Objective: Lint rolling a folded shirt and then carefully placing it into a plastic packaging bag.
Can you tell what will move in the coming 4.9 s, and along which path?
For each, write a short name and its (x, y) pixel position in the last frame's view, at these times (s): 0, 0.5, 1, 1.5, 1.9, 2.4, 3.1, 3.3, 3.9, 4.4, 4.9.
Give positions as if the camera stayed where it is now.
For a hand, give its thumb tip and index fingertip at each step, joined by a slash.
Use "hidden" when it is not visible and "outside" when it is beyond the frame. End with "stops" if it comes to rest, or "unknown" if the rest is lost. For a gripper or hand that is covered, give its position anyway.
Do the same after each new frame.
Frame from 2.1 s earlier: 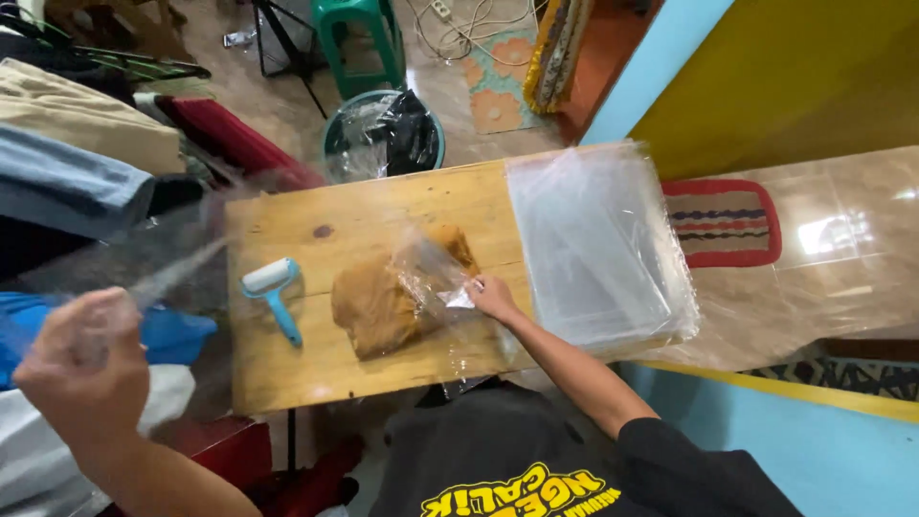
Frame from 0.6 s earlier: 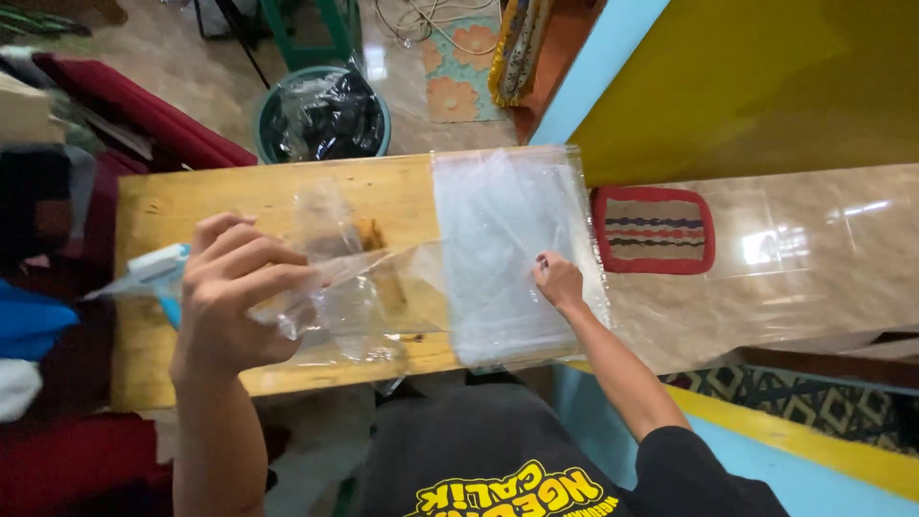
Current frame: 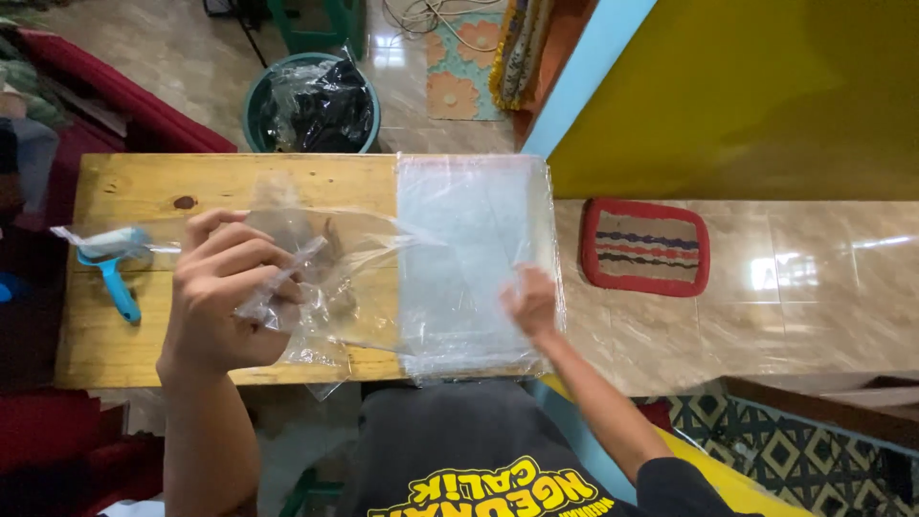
large clear plastic bag: (309, 273) (339, 296) (376, 298) (449, 331) (479, 268) (473, 261) (468, 265) (467, 265) (452, 258) (448, 264) (446, 256)
left hand: (275, 293)/(285, 307) (336, 290)/(332, 306) (349, 293)/(350, 304) (390, 296)/(389, 305) (489, 224)/(502, 221) (507, 201)/(526, 178) (405, 295)/(382, 285) (408, 302)/(396, 288) (491, 269)/(472, 262) (475, 256)/(472, 252) (466, 253)/(467, 248)
right hand: (508, 284)/(514, 268) (471, 300)/(473, 296) (473, 306)/(465, 301) (529, 285)/(526, 269) (560, 284)/(553, 280) (565, 263)/(540, 267) (530, 283)/(544, 282) (531, 284)/(540, 277) (492, 290)/(505, 277) (526, 288)/(548, 270) (507, 273)/(502, 276)

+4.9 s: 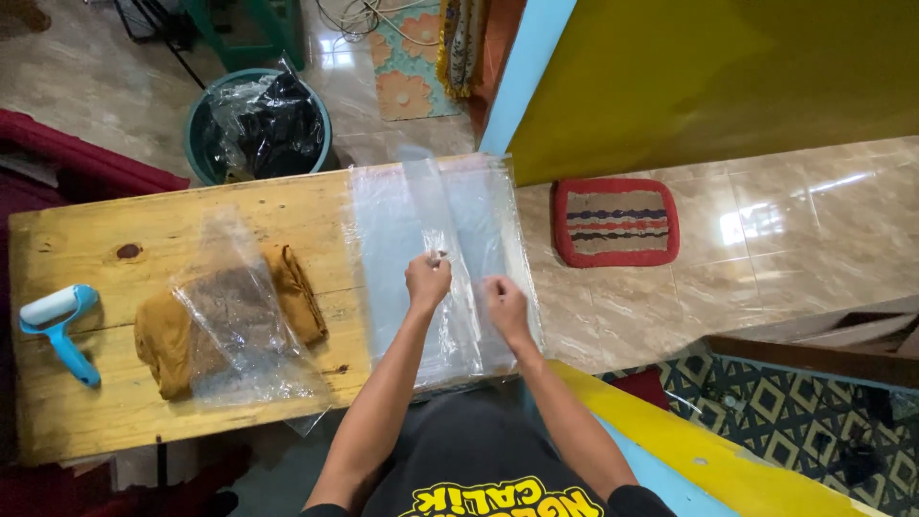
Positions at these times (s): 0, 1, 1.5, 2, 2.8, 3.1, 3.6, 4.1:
small clear plastic bag: (244, 319) (244, 319) (244, 319) (244, 319) (244, 319) (244, 319) (244, 319) (227, 305)
large clear plastic bag: hidden hidden (478, 267) (484, 273) (616, 250) (561, 216) (347, 233) (423, 280)
left hand: (443, 265)/(444, 258) (441, 264)/(423, 248) (425, 267)/(400, 243) (430, 268)/(403, 234) (476, 304)/(463, 271) (464, 305)/(446, 270) (177, 355)/(143, 351) (204, 326)/(206, 328)
right hand: (486, 279)/(482, 283) (431, 314)/(428, 297) (490, 283)/(501, 278) (523, 274)/(505, 265) (673, 294)/(670, 293) (591, 279)/(584, 282) (391, 264)/(375, 272) (363, 282)/(368, 277)

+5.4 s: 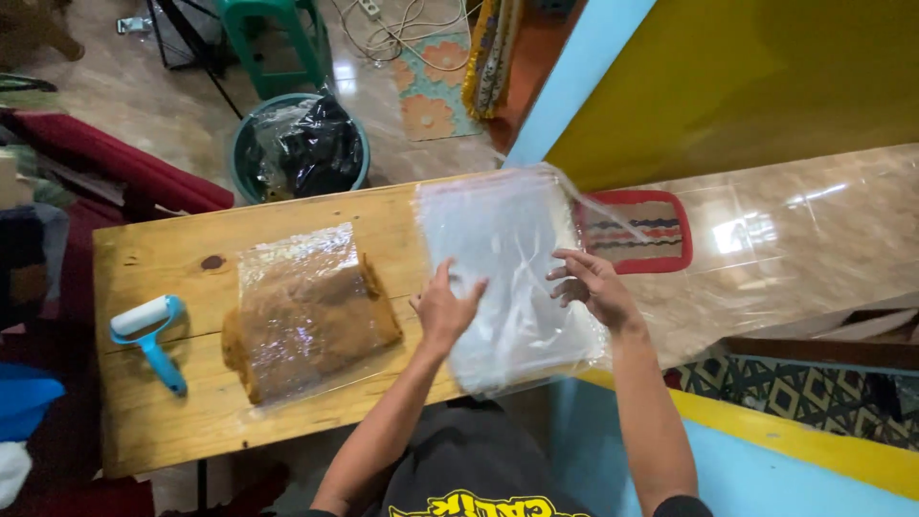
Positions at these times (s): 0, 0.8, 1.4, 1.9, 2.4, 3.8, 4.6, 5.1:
folded mustard-brown shirt: (310, 326) (310, 326) (310, 326) (310, 326) (310, 326) (310, 326) (323, 324) (346, 305)
blue lint roller: (148, 337) (148, 337) (148, 337) (148, 337) (136, 334) (525, 256) stops
small clear plastic bag: (304, 314) (304, 314) (304, 314) (304, 314) (304, 314) (318, 306) (195, 346) (196, 353)
left hand: (488, 283)/(454, 259) (447, 308)/(445, 321) (423, 302)/(412, 297) (199, 368)/(138, 377) (190, 348)/(182, 365) (278, 351)/(257, 353) (165, 390)/(158, 391) (343, 290)/(326, 262)
right hand: (569, 261)/(557, 253) (577, 285)/(583, 278) (579, 281)/(597, 269) (568, 266)/(577, 277) (581, 266)/(574, 280) (461, 287)/(462, 277) (367, 322)/(386, 321) (407, 284)/(439, 287)

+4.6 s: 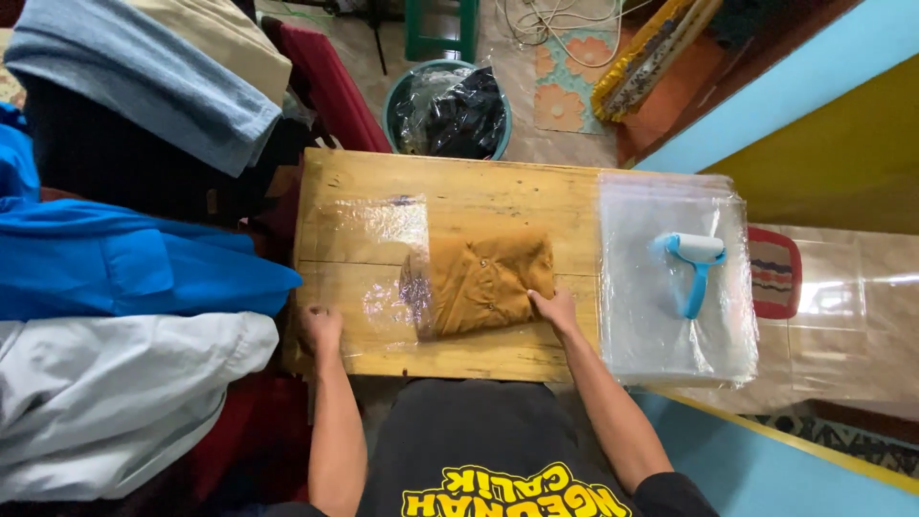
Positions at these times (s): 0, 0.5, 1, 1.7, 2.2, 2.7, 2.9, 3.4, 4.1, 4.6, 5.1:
folded mustard-brown shirt: (480, 284) (505, 272) (516, 286) (520, 263) (512, 284) (515, 258) (518, 258) (516, 254) (514, 258) (512, 277) (505, 281)
small clear plastic bag: (366, 276) (385, 283) (385, 283) (385, 283) (385, 283) (385, 283) (385, 283) (385, 283) (385, 283) (385, 283) (380, 291)
left hand: (332, 309)/(323, 308) (507, 257)/(494, 228) (514, 261)/(491, 258) (493, 263)/(477, 273) (497, 281)/(477, 290) (493, 256)/(466, 258) (501, 253)/(477, 241) (512, 247)/(503, 224) (505, 255)/(493, 233) (487, 278)/(454, 266) (414, 319)/(402, 282)
right hand: (521, 293)/(533, 297) (564, 266)/(585, 277) (526, 272)/(539, 285) (551, 291)/(551, 294) (534, 296)/(537, 309) (531, 278)/(550, 273) (542, 248)/(557, 250) (516, 258)/(529, 228) (528, 267)/(548, 238) (531, 258)/(563, 236) (538, 273)/(557, 256)

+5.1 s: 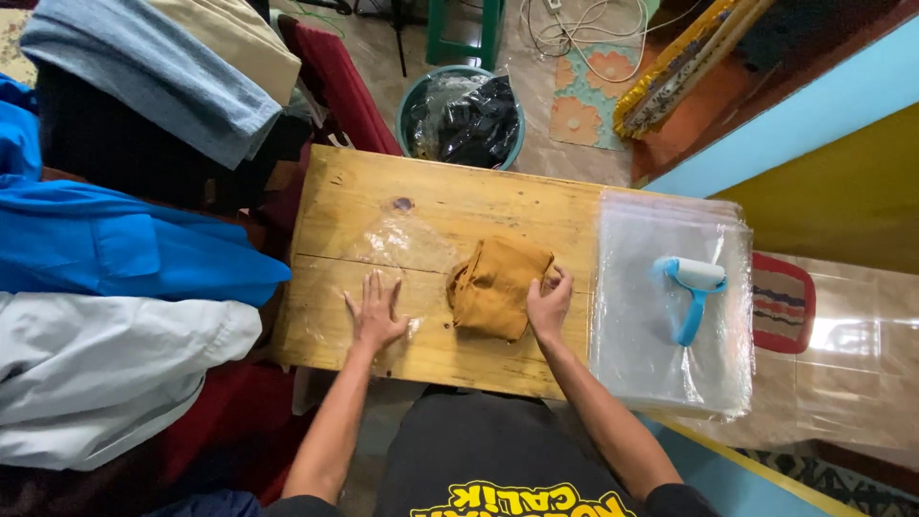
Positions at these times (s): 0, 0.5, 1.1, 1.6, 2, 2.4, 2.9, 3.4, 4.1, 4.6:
folded mustard-brown shirt: (500, 287) (501, 293) (501, 293) (501, 293) (501, 293) (501, 293) (501, 293) (505, 288) (501, 315) (484, 331)
small clear plastic bag: (376, 287) (385, 271) (455, 243) (471, 244) (489, 250) (490, 265) (480, 258) (536, 235) (539, 231) (523, 220)
left hand: (408, 318)/(399, 279) (447, 275)/(431, 258) (465, 281)/(475, 276) (455, 266)/(453, 243) (470, 285)/(462, 282) (451, 292)/(447, 277) (431, 309)/(428, 281) (474, 300)/(455, 269) (512, 297)/(489, 288) (489, 311)/(471, 293)
right hand: (534, 282)/(555, 267) (496, 293)/(489, 287) (506, 279)/(500, 268) (494, 296)/(494, 295) (487, 289)/(497, 277) (488, 298)/(480, 276) (485, 267)/(491, 280) (577, 201)/(575, 197) (533, 248)/(531, 244) (510, 259)/(505, 253)

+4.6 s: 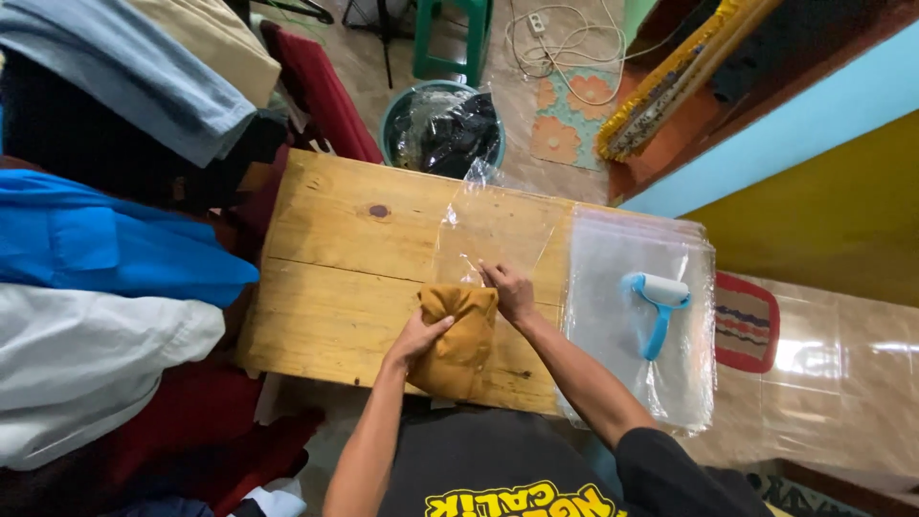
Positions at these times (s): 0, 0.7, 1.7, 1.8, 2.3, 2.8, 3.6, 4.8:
folded mustard-brown shirt: (455, 340) (455, 319) (458, 317) (457, 321) (457, 330) (459, 331) (451, 324) (472, 345)
small clear plastic bag: (495, 233) (495, 227) (496, 236) (497, 233) (488, 237) (454, 229) (469, 239) (474, 293)
left hand: (460, 321)/(444, 303) (466, 297)/(453, 284) (467, 281)/(464, 278) (473, 297)/(470, 289) (478, 309)/(457, 298) (463, 312)/(442, 274) (432, 314)/(396, 288) (448, 369)/(445, 355)
right hand: (483, 270)/(478, 264) (472, 265)/(471, 260) (456, 271)/(452, 260) (457, 273)/(455, 269) (452, 275)/(448, 270) (449, 281)/(442, 278) (470, 306)/(469, 291) (484, 375)/(491, 341)

